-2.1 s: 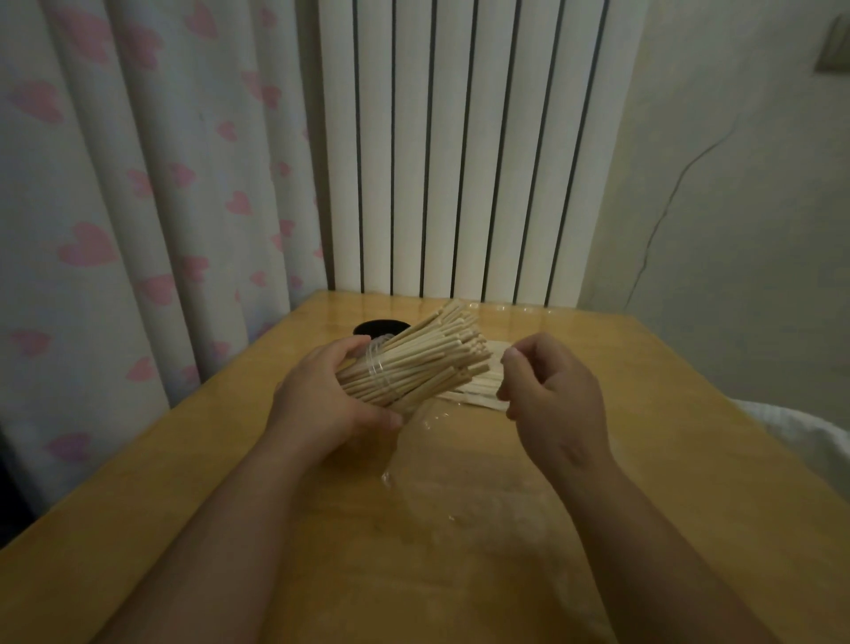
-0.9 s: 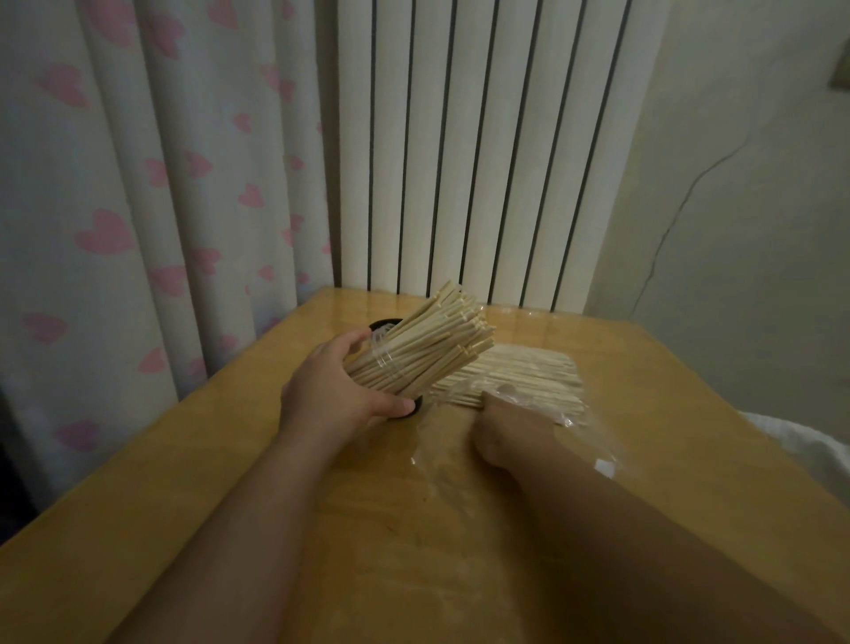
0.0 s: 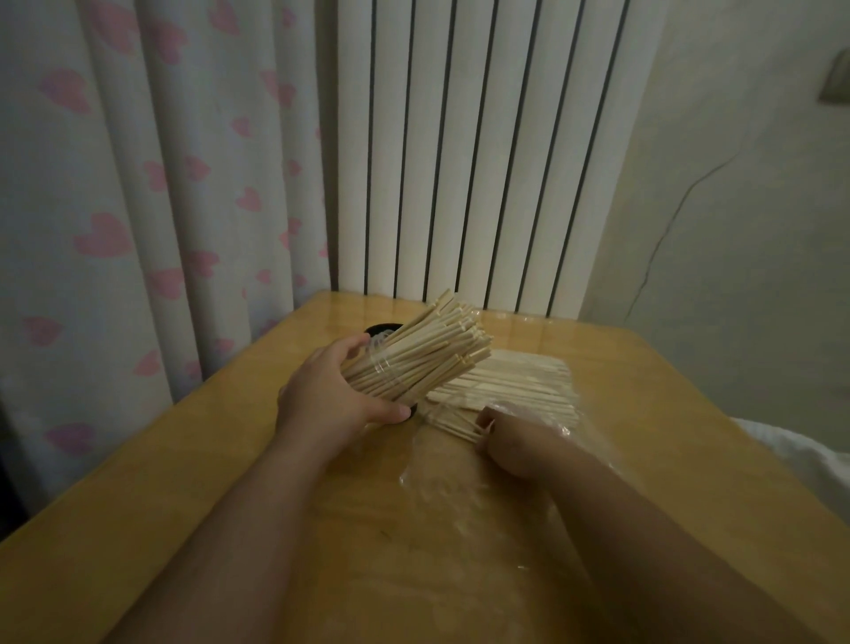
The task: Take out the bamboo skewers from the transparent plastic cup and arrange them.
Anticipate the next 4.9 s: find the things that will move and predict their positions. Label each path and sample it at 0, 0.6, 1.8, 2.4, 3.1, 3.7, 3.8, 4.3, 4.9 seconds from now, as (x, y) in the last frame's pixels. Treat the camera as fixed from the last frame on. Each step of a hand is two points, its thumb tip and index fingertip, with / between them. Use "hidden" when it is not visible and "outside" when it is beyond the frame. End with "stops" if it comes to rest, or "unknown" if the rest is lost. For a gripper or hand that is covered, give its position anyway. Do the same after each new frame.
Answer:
clear plastic cup of bamboo skewers: (376, 373) (378, 375) (384, 398) (391, 400) (391, 401) (380, 382) (377, 378) (375, 374) (368, 368)
small bunch of bamboo skewers: (494, 436) (509, 457) (567, 364) (535, 367) (447, 371) hidden hidden hidden hidden
left hand: (416, 414)/(368, 329) (421, 416)/(371, 330) (413, 453)/(402, 350) (411, 457)/(405, 352) (413, 459)/(407, 354) (412, 435)/(385, 340) (411, 431)/(381, 339) (407, 421)/(369, 332) (405, 409)/(365, 335)
right hand: (484, 433)/(480, 427) (503, 459)/(491, 457) (551, 326)/(524, 340) (517, 348)/(524, 362) (540, 336)/(512, 323) (527, 373)/(514, 381) (512, 384)/(502, 394) (458, 451)/(468, 410) (480, 423)/(477, 415)

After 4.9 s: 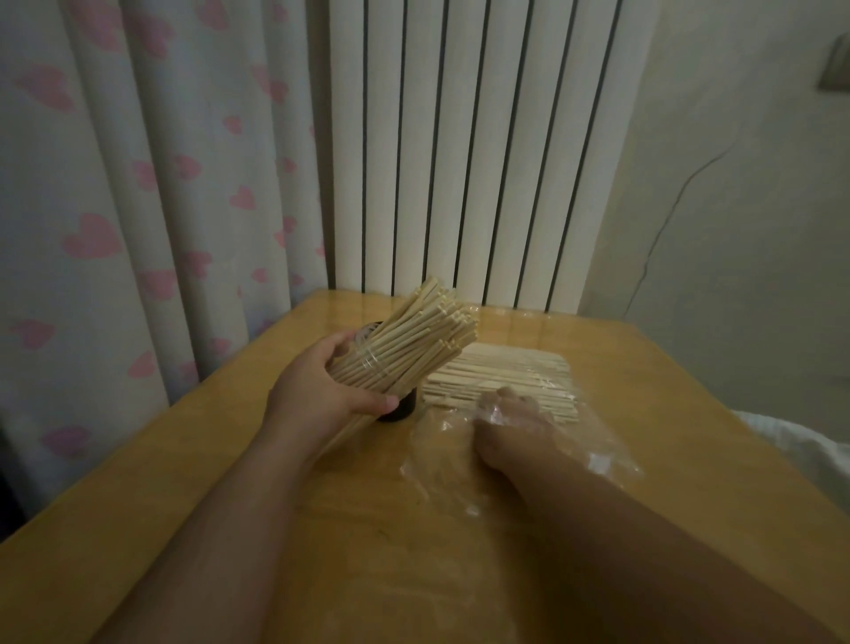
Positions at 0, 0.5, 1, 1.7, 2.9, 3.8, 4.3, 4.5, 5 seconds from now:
clear plastic cup of bamboo skewers: (364, 367) (367, 368) (366, 369) (367, 371) (372, 377) (386, 394) (387, 392) (386, 392) (392, 400)
small bunch of bamboo skewers: hidden (498, 414) (496, 418) (510, 441) (536, 378) (503, 362) (442, 363) hidden hidden
left hand: (402, 407)/(361, 333) (409, 410)/(362, 332) (406, 411)/(359, 330) (405, 414)/(363, 332) (402, 428)/(380, 337) (409, 447)/(400, 346) (409, 446)/(398, 347) (408, 447)/(399, 347) (408, 458)/(408, 343)
right hand: (479, 420)/(476, 412) (478, 430)/(482, 405) (480, 413)/(481, 414) (491, 447)/(480, 429) (521, 330)/(511, 353) (460, 348)/(468, 330) (536, 319)/(517, 315) (518, 332)/(490, 307) (516, 335)/(485, 314)

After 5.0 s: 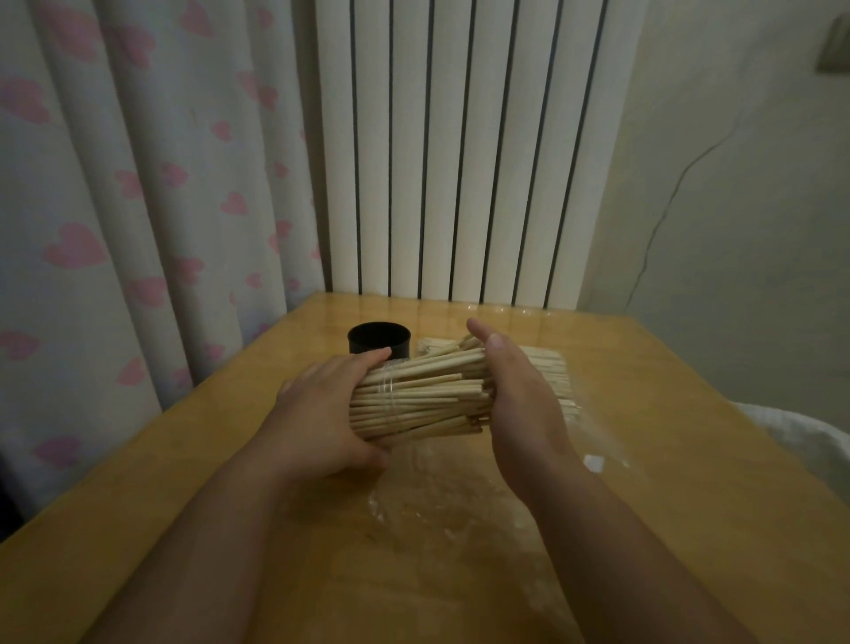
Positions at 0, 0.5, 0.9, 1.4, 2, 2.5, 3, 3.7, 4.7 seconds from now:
clear plastic cup of bamboo skewers: (377, 401) (366, 388) (355, 374) (353, 372) (356, 374) (358, 375) (357, 374) (355, 372) (372, 394)
small bunch of bamboo skewers: hidden hidden hidden hidden (494, 420) (501, 443) (511, 438) (502, 388) (545, 354)
left hand: (394, 459)/(393, 343) (393, 440)/(375, 337) (394, 425)/(358, 330) (394, 417)/(351, 327) (393, 417)/(350, 326) (395, 419)/(350, 325) (401, 422)/(356, 327) (389, 422)/(349, 328) (393, 449)/(383, 342)
right hand: (498, 332)/(467, 312) (512, 343)/(499, 348) (480, 437)/(464, 438) (473, 435)/(469, 405) (477, 417)/(474, 415) (488, 444)/(480, 434) (463, 429)/(470, 431) (452, 366)/(485, 400) (524, 315)/(492, 335)

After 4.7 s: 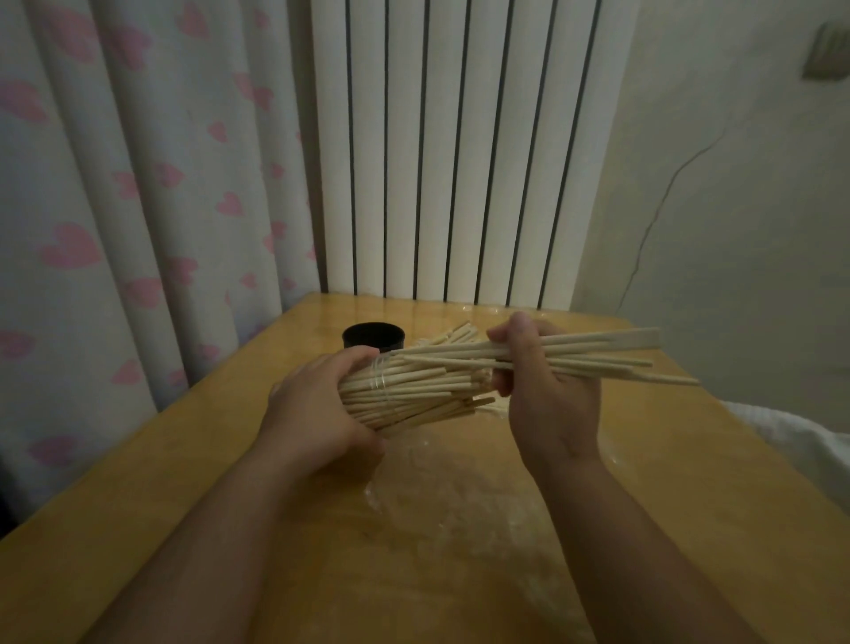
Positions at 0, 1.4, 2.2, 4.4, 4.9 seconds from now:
clear plastic cup of bamboo skewers: (368, 394) (374, 399) (374, 401) (350, 368) (352, 371)
small bunch of bamboo skewers: (538, 355) (430, 362) hidden hidden hidden
left hand: (388, 448)/(379, 342) (393, 450)/(387, 348) (402, 447)/(388, 346) (393, 405)/(350, 325) (393, 406)/(344, 322)
right hand: (517, 316)/(486, 336) (494, 332)/(466, 327) (474, 340)/(459, 316) unknown

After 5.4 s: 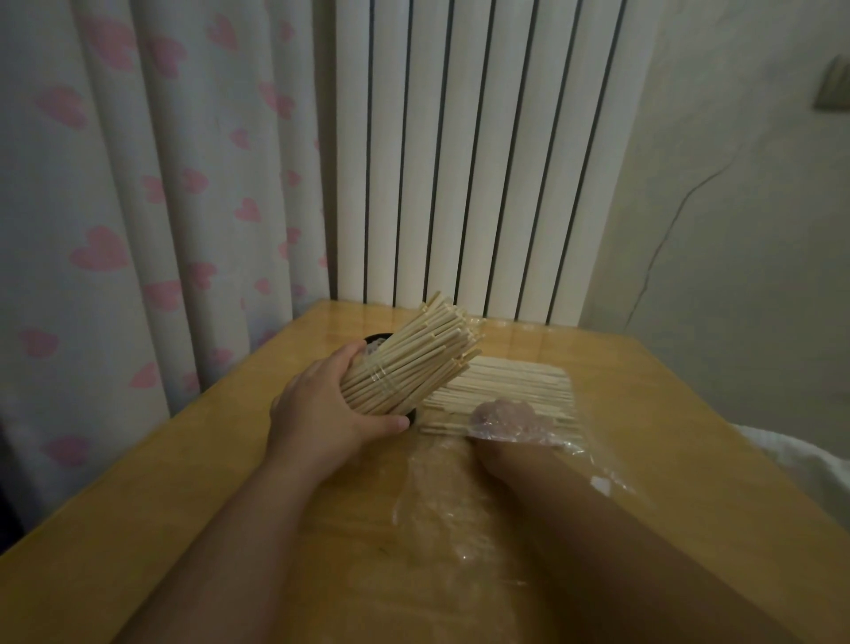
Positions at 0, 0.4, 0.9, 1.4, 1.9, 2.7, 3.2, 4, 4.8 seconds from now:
clear plastic cup of bamboo skewers: (372, 384) (374, 384) (373, 384) (373, 383) (378, 394) (391, 404) stops
small bunch of bamboo skewers: (502, 432) (508, 460) (523, 470) (521, 416) (549, 383) (557, 365) (512, 375) (453, 368) hidden
left hand: (415, 420)/(366, 335) (414, 420)/(365, 333) (417, 421)/(368, 338) (419, 422)/(369, 336) (414, 436)/(378, 342) (421, 449)/(399, 349) (424, 454)/(405, 355) (420, 449)/(402, 351) (418, 449)/(398, 347)
right hand: (466, 433)/(475, 424) (484, 454)/(478, 454) (488, 461)/(482, 453) (462, 401)/(494, 422) (524, 348)/(518, 344) (537, 337)/(515, 355) (489, 362)/(484, 361) (548, 341)/(535, 310) (514, 357)/(492, 335)

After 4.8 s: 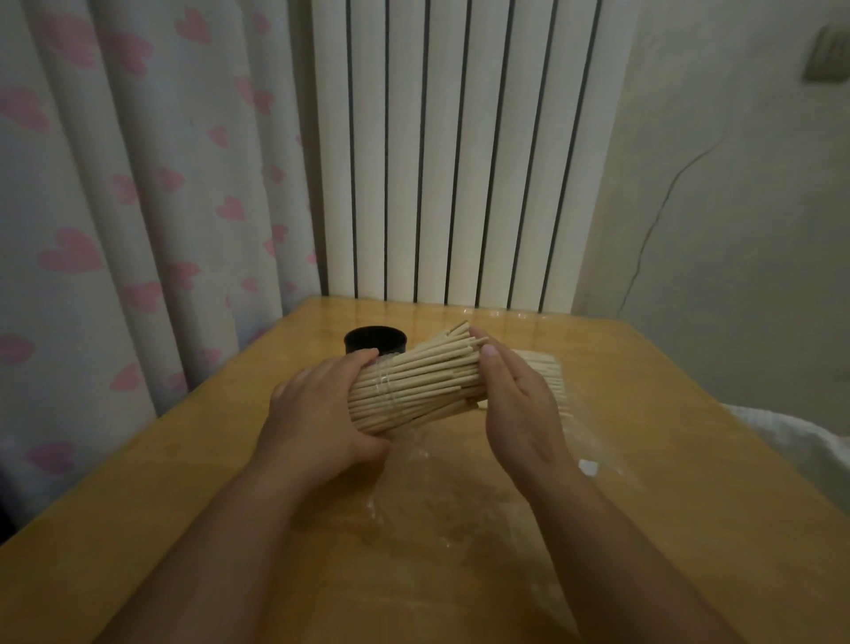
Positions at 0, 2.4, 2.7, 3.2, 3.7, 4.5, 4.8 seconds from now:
clear plastic cup of bamboo skewers: (373, 398) (358, 377) (358, 377) (358, 378) (359, 378) (356, 381) (361, 385)
small bunch of bamboo skewers: hidden hidden (493, 415) (496, 427) (502, 435) (502, 355) (534, 357)
left hand: (400, 440)/(378, 339) (397, 412)/(346, 328) (398, 412)/(347, 328) (397, 413)/(346, 327) (398, 418)/(352, 328) (394, 425)/(352, 329) (396, 433)/(364, 336)
right hand: (490, 344)/(470, 322) (472, 418)/(479, 416) (473, 419)/(479, 415) (476, 427)/(470, 427) (482, 435)/(480, 437) (492, 327)/(503, 350) (493, 325)/(498, 320)

